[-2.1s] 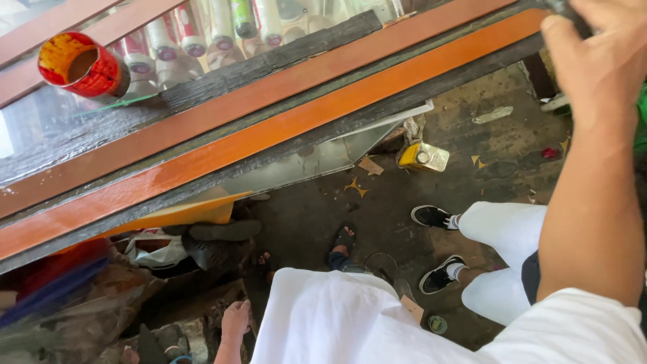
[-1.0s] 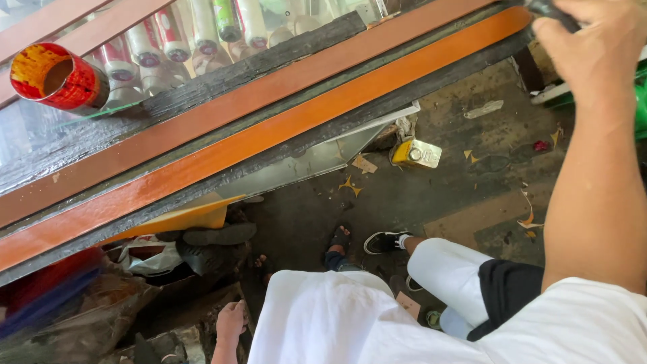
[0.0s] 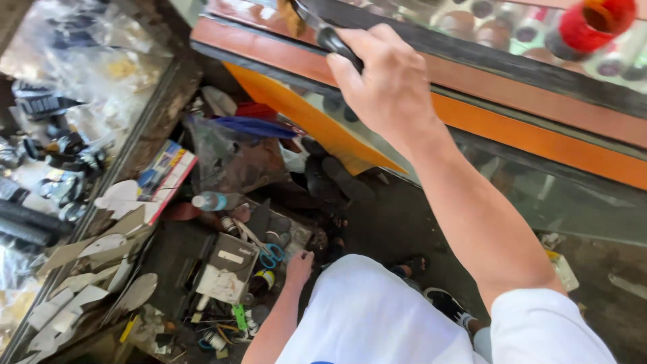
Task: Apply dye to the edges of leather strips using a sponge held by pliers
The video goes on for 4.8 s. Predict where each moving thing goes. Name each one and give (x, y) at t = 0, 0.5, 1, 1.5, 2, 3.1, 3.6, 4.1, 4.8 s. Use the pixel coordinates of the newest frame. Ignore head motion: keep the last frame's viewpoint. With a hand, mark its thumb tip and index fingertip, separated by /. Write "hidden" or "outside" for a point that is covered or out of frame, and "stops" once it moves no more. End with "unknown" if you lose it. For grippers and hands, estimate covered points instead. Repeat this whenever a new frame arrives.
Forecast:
black-handled pliers gripping a sponge: (319, 28) (216, 4) (271, 21) (386, 71) (536, 123) outside outside outside outside
left hand: (312, 252)/(313, 259) (293, 255)/(296, 257) (292, 255)/(293, 258) (297, 250)/(298, 254) (321, 246)/(319, 249) (367, 244)/(360, 247) (372, 247)/(368, 254) (360, 245)/(354, 249) (307, 241)/(308, 253)
right hand: (339, 57)/(335, 33) (225, 18)/(235, 3) (278, 43)/(292, 30) (391, 99)/(403, 73) (532, 155)/(550, 129) outside outside outside outside

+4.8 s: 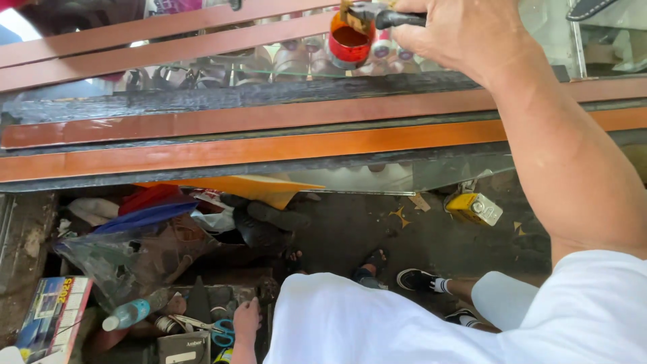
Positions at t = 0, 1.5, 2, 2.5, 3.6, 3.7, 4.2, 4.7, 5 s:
black-handled pliers gripping a sponge: (382, 17) (144, 143) outside (53, 166) (158, 175) (195, 174) (396, 160) (523, 153) (325, 170)
left hand: (255, 298)/(261, 309) (242, 309)/(248, 312) (240, 325)/(247, 330) (239, 325)/(246, 327) (237, 315)/(240, 318) (241, 312)/(244, 315) (260, 293)/(262, 300) (280, 285)/(278, 291) (265, 288)/(264, 296)
right hand: (402, 39)/(407, 5) (164, 159)/(167, 138) (12, 182)/(14, 154) (65, 176)/(78, 155) (170, 193)/(178, 173) (203, 195)/(214, 174) (406, 186)/(409, 165) (529, 180)/(537, 158) (345, 189)/(340, 164)

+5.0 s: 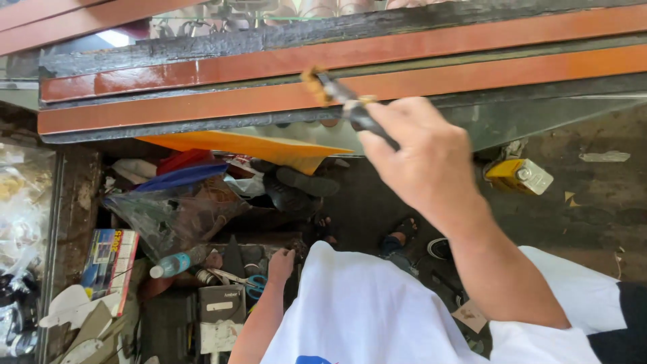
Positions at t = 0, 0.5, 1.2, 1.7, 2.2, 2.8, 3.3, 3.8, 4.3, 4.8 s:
black-handled pliers gripping a sponge: (350, 106) (269, 109) (645, 83) outside outside (512, 82) (645, 77) outside outside (494, 95)
left hand: (293, 246)/(292, 254) (284, 257)/(284, 265) (321, 238)/(318, 245) (337, 232)/(335, 239) (335, 236)/(334, 243) (333, 236)/(334, 244) (335, 237)/(333, 243) (341, 228)/(339, 235) (335, 231)/(332, 238) (286, 239)/(288, 243)
right hand: (372, 128)/(367, 99) (282, 137)/(289, 108) (645, 109)/outside outside outside (520, 114)/(529, 90) outside outside outside (514, 130)/(509, 107)

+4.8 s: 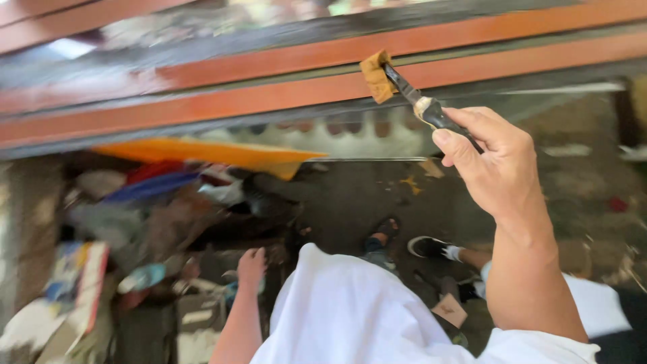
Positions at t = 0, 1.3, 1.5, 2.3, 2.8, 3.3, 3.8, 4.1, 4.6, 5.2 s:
black-handled pliers gripping a sponge: (422, 104) outside outside (148, 135) (267, 126) (398, 112) (539, 89) (616, 79) outside outside
left hand: (262, 250)/(265, 254) (227, 290)/(235, 292) (227, 290)/(235, 293) (229, 279)/(236, 283) (236, 275)/(241, 279) (256, 263)/(259, 270) (286, 251)/(287, 257) (298, 249)/(299, 255) (311, 243)/(308, 249) (311, 244)/(309, 250)
right hand: (441, 135)/(438, 114) outside/(11, 131) outside/(12, 146) (164, 162)/(166, 138) (282, 155)/(283, 131) (413, 141)/(411, 115) (548, 120)/(553, 93) (627, 111)/(636, 83) outside outside

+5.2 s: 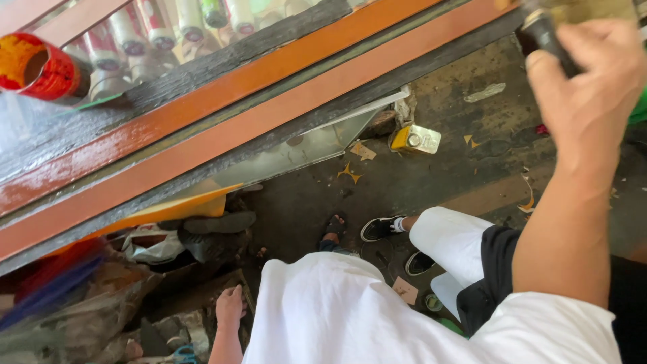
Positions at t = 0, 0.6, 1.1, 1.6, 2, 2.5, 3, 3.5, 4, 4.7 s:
black-handled pliers gripping a sponge: (539, 24) (299, 130) (453, 65) (574, 6) (207, 149) outside outside outside outside outside
left hand: (238, 285)/(241, 289) (231, 284)/(235, 288) (234, 282)/(237, 285) (234, 287)/(238, 290) (210, 296)/(216, 307) (199, 340)/(207, 348) (196, 347)/(206, 348) (187, 341)/(197, 343) (189, 341)/(199, 344) (197, 336)/(205, 336)
right hand: (536, 58)/(548, 37) (321, 156)/(319, 132) (464, 92)/(471, 70) (570, 38)/(578, 54) (234, 173)/(223, 150) outside outside outside outside outside

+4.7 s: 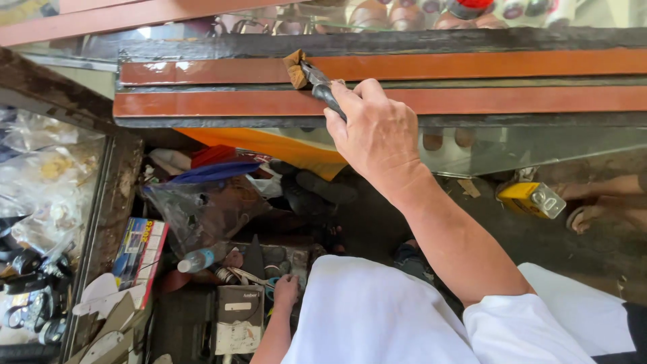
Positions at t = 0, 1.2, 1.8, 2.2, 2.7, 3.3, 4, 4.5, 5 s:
black-handled pliers gripping a sponge: (319, 86) (637, 84) outside outside outside outside outside outside outside
left hand: (296, 274)/(298, 278) (333, 252)/(332, 259) (354, 237)/(350, 244) (351, 235)/(346, 244) (331, 202)/(328, 212) (389, 174)/(383, 184) (433, 149)/(423, 159) (465, 181)/(452, 189) (377, 186)/(370, 193)
right hand: (328, 112)/(334, 85) (638, 119)/outside outside outside outside outside outside outside outside

